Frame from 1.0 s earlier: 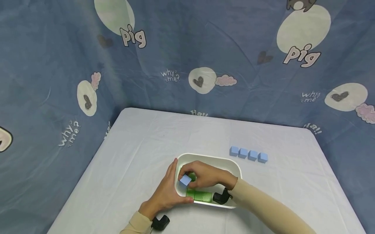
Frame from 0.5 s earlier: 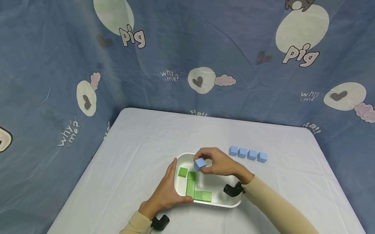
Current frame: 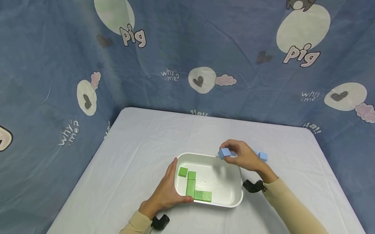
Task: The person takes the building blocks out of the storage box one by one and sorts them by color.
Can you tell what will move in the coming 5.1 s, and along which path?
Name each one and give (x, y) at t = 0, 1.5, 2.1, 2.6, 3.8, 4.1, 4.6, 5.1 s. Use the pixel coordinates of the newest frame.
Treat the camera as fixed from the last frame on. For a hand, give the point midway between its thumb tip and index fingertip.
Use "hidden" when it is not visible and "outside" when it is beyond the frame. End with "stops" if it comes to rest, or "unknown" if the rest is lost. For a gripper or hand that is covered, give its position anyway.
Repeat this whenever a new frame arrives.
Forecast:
light blue cube: (224, 153) (274, 152) (275, 157) stops
right hand: (216, 154) (264, 151) (265, 156) (267, 151) (239, 150) (229, 153) (214, 160) (201, 173)

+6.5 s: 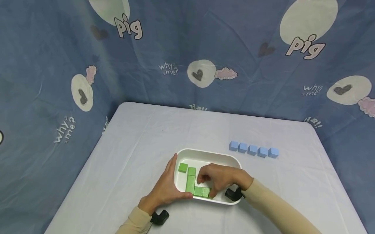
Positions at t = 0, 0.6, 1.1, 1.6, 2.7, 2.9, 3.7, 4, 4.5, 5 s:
green cube: (206, 192) (206, 186) (203, 181) (211, 167) (239, 151) (238, 154) (233, 156) stops
right hand: (200, 189) (200, 185) (198, 181) (206, 168) (231, 150) (230, 153) (225, 157) (232, 151) (230, 144) (216, 143)

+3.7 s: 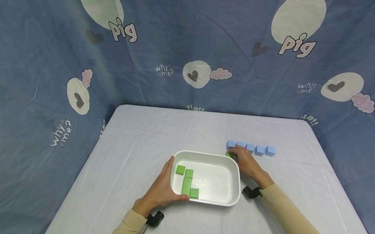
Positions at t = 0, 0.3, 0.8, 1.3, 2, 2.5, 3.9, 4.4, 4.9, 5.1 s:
green cube: (189, 174) (189, 174) (189, 174) (189, 174) (189, 174) (189, 174) (194, 175) (193, 174) (205, 162) (212, 157)
right hand: (221, 156) (229, 150) (226, 143) (212, 143) (192, 156) (185, 165) (187, 177) (186, 175) (197, 164) (204, 158)

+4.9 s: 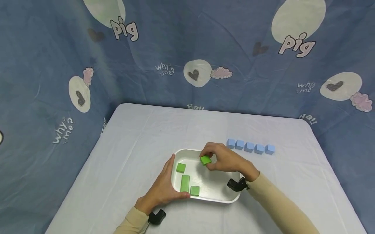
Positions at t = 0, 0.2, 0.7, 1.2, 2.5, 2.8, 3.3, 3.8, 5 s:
green cube: (206, 160) (212, 155) (229, 148) (242, 149) (238, 157) stops
right hand: (198, 162) (204, 156) (221, 149) (234, 150) (230, 157) (233, 151) (227, 144) (214, 145) (183, 153)

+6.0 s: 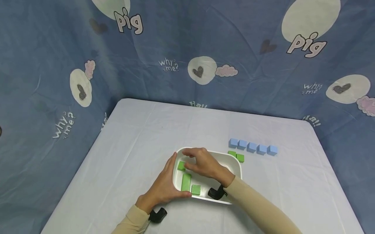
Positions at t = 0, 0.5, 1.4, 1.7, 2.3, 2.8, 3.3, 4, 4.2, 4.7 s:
green cube: (182, 166) (182, 166) (185, 164) (190, 160) (209, 150) (220, 146) (228, 148) (252, 149) (254, 151) (252, 157)
right hand: (178, 158) (175, 161) (178, 164) (182, 160) (200, 151) (212, 147) (220, 148) (244, 149) (246, 151) (245, 157)

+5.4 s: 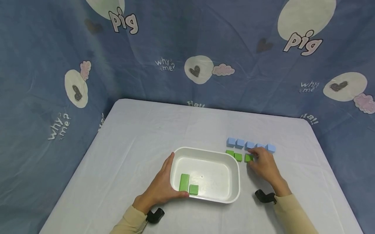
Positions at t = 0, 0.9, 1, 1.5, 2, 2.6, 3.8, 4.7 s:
green cube: (193, 190) (193, 190) (193, 190) (193, 190) (193, 190) (193, 190) (192, 188) (195, 178)
right hand: (243, 156) (236, 143) (234, 144) (221, 145) (199, 155) (186, 171) (186, 186) (188, 179)

